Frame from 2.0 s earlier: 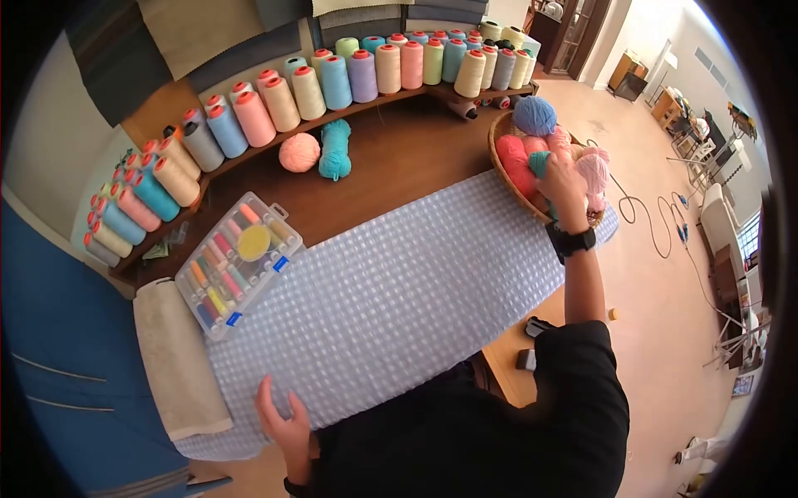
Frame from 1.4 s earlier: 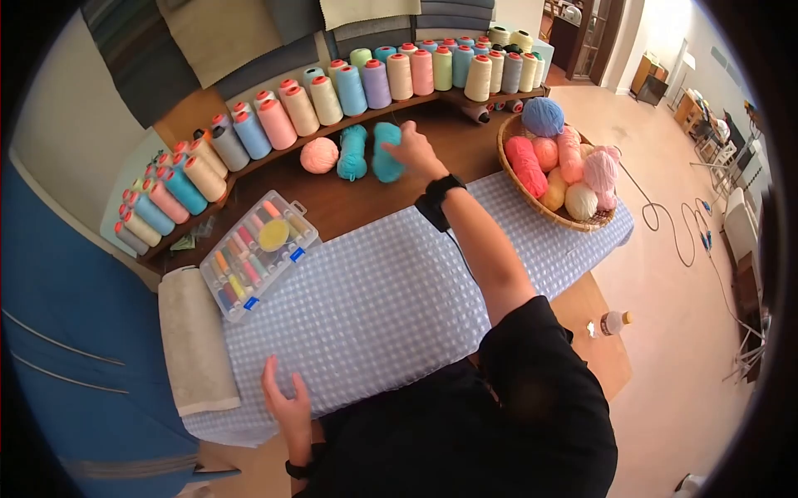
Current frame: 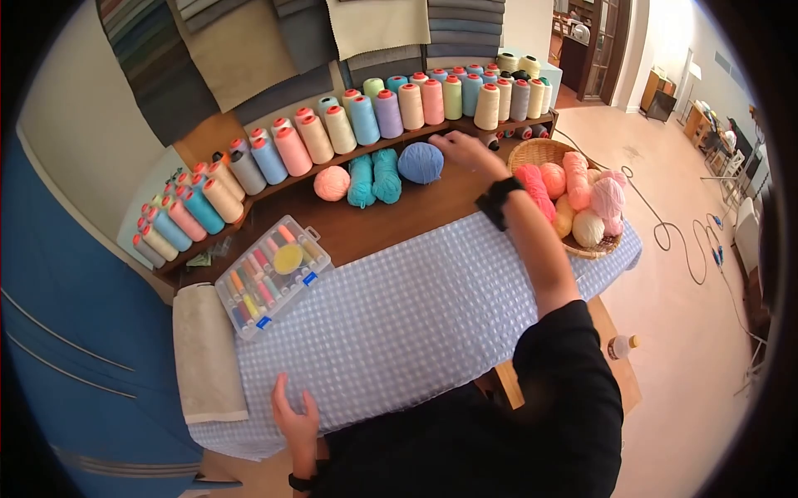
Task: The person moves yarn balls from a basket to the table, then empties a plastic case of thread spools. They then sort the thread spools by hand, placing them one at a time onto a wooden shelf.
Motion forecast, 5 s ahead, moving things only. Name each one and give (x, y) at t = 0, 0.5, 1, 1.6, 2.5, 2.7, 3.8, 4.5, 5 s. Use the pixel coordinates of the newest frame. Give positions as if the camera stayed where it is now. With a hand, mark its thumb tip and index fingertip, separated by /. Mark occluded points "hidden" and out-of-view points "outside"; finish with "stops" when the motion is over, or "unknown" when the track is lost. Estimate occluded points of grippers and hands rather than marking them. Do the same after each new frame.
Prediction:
salmon yarn skein: (577, 179) (577, 179) (525, 138) (355, 232) stops
light pink yarn ball: (607, 197) (608, 190) (518, 206) (388, 232) (401, 225) stops
light pink yarn skein: (615, 219) (615, 219) (615, 219) (615, 219) (608, 184) (594, 148) (462, 217) stops
beige yarn skein: hidden hidden hidden (584, 191) (588, 186) (569, 159) (430, 211) stops
hot pink yarn skein: (535, 189) (535, 189) (535, 189) (535, 189) (535, 189) (535, 189) (535, 189) (529, 199) (410, 169)
yellow yarn skein: (562, 215) (562, 215) (562, 215) (562, 215) (562, 215) (562, 215) (562, 215) (557, 212) (443, 150)
right hand: (436, 157)/(450, 135) (570, 194)/(599, 183) (526, 176)/(550, 169) (373, 227)/(391, 203) (592, 187)/(599, 177) (580, 148)/(580, 156) (535, 201)/(560, 202) (534, 209)/(551, 216) (427, 197)/(446, 178)

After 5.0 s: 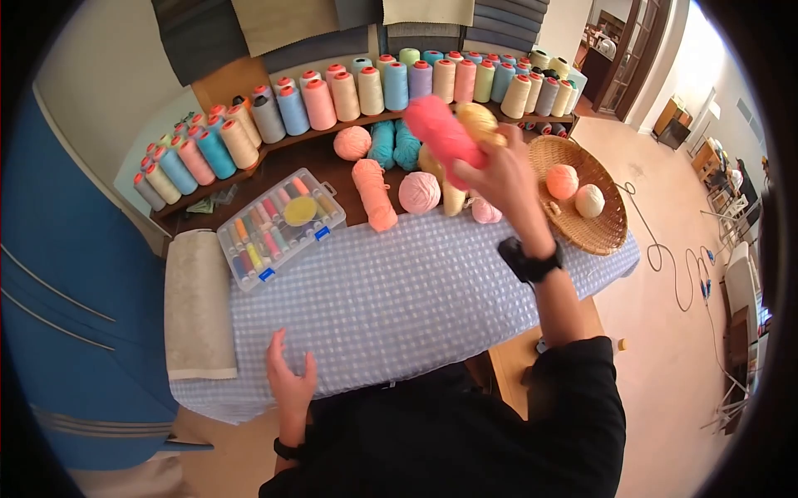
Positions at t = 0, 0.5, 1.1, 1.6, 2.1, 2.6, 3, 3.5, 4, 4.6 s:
hot pink yarn skein: (444, 137) (393, 158) stops
yellow yarn skein: (480, 124) (430, 149) stops
peach yarn ball: (562, 182) (562, 182) (559, 184) (483, 128) (466, 139) stops
white yarn ball: (590, 200) (590, 200) (585, 198) (515, 126) (490, 146) stops
clear plastic case: (281, 228) (281, 228) (281, 228) (281, 228) (281, 228) (281, 228) (278, 226) (283, 232) (288, 242) (287, 245)
bunch of small thread spools: (268, 235) (268, 235) (268, 235) (268, 235) (268, 235) (268, 235) (265, 234) (273, 240) (278, 249) (277, 253)
left hand: (305, 356)/(273, 332) (306, 355)/(273, 331) (306, 356)/(273, 331) (307, 355)/(274, 332) (306, 354)/(280, 333) (253, 302)/(235, 285) (256, 286)/(240, 275) (255, 299)/(242, 282) (284, 320)/(269, 301) (272, 315)/(244, 290)
right hand: (463, 164)/(481, 150) (464, 155)/(486, 144) (556, 183)/(576, 187) (479, 138)/(500, 125) (498, 164)/(512, 136) (564, 212)/(570, 204) (349, 242)/(348, 210) (332, 227)/(333, 211) (333, 245)/(346, 207) (344, 250)/(343, 220)

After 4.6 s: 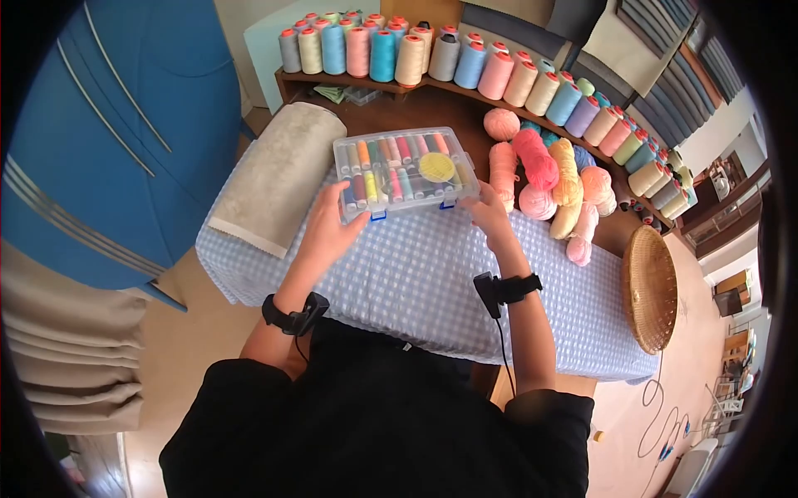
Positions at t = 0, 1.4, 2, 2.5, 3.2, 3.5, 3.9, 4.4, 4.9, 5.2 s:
clear plastic case: (403, 172) (407, 207) (413, 209) (405, 189) (462, 158) (462, 159) (467, 162) (448, 156) (426, 160) (408, 164)
round yellow needle case: (436, 167) (521, 244) (526, 250) stops
metal thread snips: hidden (409, 222) (489, 233) (533, 250) stops
bunch of small thread spools: (395, 172) (408, 207) (415, 209) (408, 192) (439, 214) (451, 222) (464, 233) (469, 248) (475, 217) (475, 217)
left hand: (367, 221)/(354, 184) (332, 196)/(330, 187) (347, 210)/(351, 208) (340, 175)/(349, 175) (481, 193)/(477, 159) (480, 196)/(477, 174) (480, 189)/(477, 169) (451, 166)/(450, 152) (416, 152)/(417, 145) (382, 145)/(381, 141)
right hand: (460, 207)/(469, 182) (513, 249)/(529, 237) (492, 246)/(496, 230) (471, 206)/(496, 180) (492, 145)/(491, 137) (500, 153)/(487, 139) (526, 172)/(508, 161) (473, 201)/(497, 173) (459, 274)/(457, 246) (490, 321)/(485, 303)

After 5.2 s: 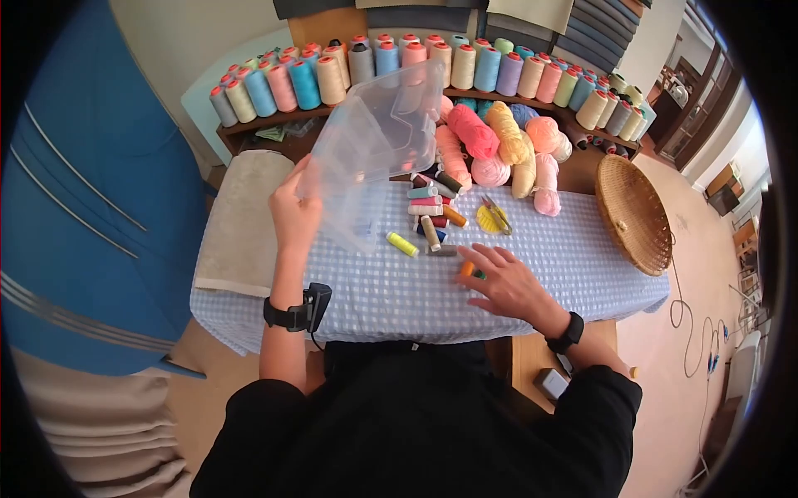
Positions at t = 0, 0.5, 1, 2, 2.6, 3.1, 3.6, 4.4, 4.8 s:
clear plastic case: (353, 177) (335, 181) (331, 198) (326, 213) (327, 181) (346, 141) (342, 131) (341, 122) (341, 122)
teal thread cone: (305, 85) (305, 85) (305, 85) (305, 85) (305, 85) (305, 85) (305, 85) (295, 160) (291, 204)
beige thread cone: (330, 80) (330, 80) (330, 80) (330, 80) (330, 80) (330, 80) (330, 80) (333, 87) (320, 190)
left hand: (316, 167)/(317, 164) (292, 178)/(295, 167) (276, 196)/(286, 190) (266, 232)/(263, 203) (297, 197)/(282, 195) (341, 162)/(310, 140) (327, 157)/(316, 141) (344, 78)/(318, 79) (337, 161)/(313, 166)
right hand: (474, 296)/(463, 280) (489, 247)/(478, 241) (344, 213)/(333, 199) (525, 220)/(529, 213) (523, 221)/(528, 216) (517, 228)/(522, 207) (500, 271)/(503, 253) (487, 146)/(489, 130) (459, 143)/(461, 132)

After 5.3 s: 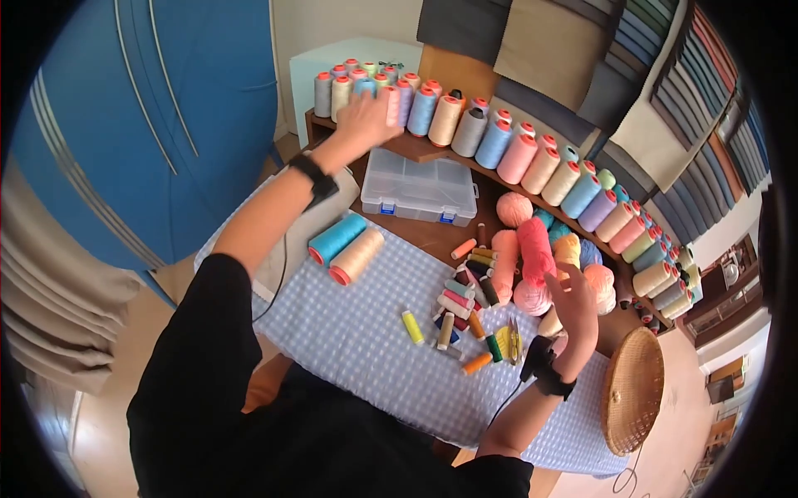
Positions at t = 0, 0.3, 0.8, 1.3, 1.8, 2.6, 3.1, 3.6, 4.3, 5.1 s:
light blue thread cone: (363, 90) (365, 115) (386, 197) (404, 257) stops
pink thread cone: (389, 106) (387, 113) (418, 204) (428, 281) stops
light gray thread cone: (323, 95) (323, 95) (323, 95) (323, 95) (323, 96) (408, 219) (398, 225) stops
cream thread cone: (342, 98) (342, 98) (342, 98) (342, 98) (343, 101) (442, 233) (464, 239) stops
light blue thread cone: (421, 111) (421, 111) (421, 111) (421, 111) (421, 111) (421, 111) (429, 111) (426, 126) (483, 223) (483, 223)
beige thread cone: (445, 121) (445, 121) (445, 121) (445, 121) (445, 121) (445, 121) (448, 119) (447, 125) (442, 242) (438, 226)
left hand: (399, 130)/(384, 102) (404, 113)/(382, 86) (434, 190)/(413, 179) (419, 167)/(405, 153) (354, 99)/(338, 79) (465, 207)/(450, 219) (447, 117)/(440, 84) (455, 125)/(442, 97) (456, 227)/(437, 208) (508, 146)/(489, 122)
right hand: (548, 278)/(560, 265) (556, 283)/(566, 269) (559, 282)/(569, 268) (557, 283)/(569, 270) (559, 284)/(570, 269) (558, 287)/(569, 270) (562, 284)/(575, 270) (567, 285)/(580, 271) (563, 290)/(575, 274) (573, 290)/(584, 273)

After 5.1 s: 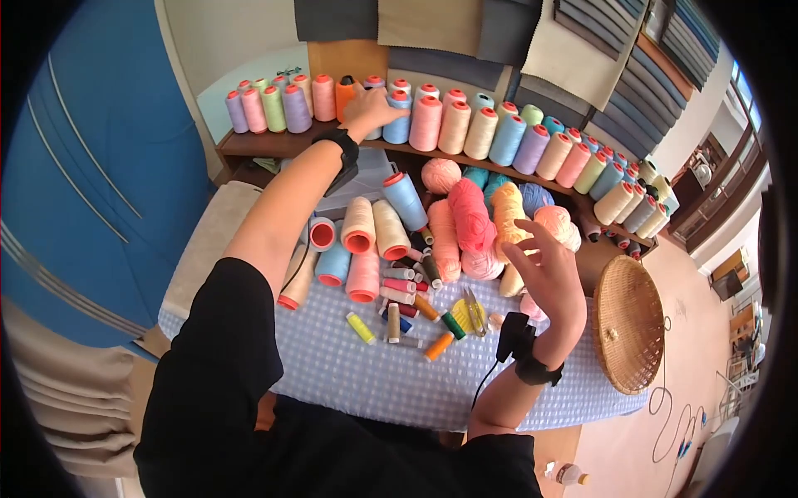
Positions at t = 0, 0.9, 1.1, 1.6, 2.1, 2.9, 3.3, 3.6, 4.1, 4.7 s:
gray thread cone with black tip: (372, 117) (389, 265) (396, 272) (394, 268) (386, 255) (399, 249) (379, 286) (379, 289) (377, 295) (378, 276)
periwinkle blue thread cone: (397, 118) (434, 291) stops
lavender thread cone: (237, 112) (237, 112) (237, 112) (237, 112) (237, 112) (225, 136) (258, 262) (284, 227) (276, 242) (276, 242)
pink thread cone: (254, 111) (254, 111) (254, 111) (254, 111) (254, 111) (240, 126) (278, 247) (303, 277) (313, 313) (311, 299)
left hand: (409, 115)/(385, 97) (405, 252)/(400, 231) (391, 279)/(398, 255) (375, 284)/(403, 252) (333, 160)/(332, 117) (237, 117)/(230, 110) (279, 231)/(280, 224) (303, 263)/(299, 241) (327, 315)/(311, 272) (312, 101)/(288, 87)
right hand: (508, 248)/(518, 224) (419, 264)/(430, 231) (420, 263)/(428, 243) (423, 255)/(439, 226) (395, 279)/(401, 236) (394, 258)/(407, 215) (373, 283)/(376, 237) (371, 293)/(376, 249) (371, 302)/(376, 259) (445, 263)/(460, 222)

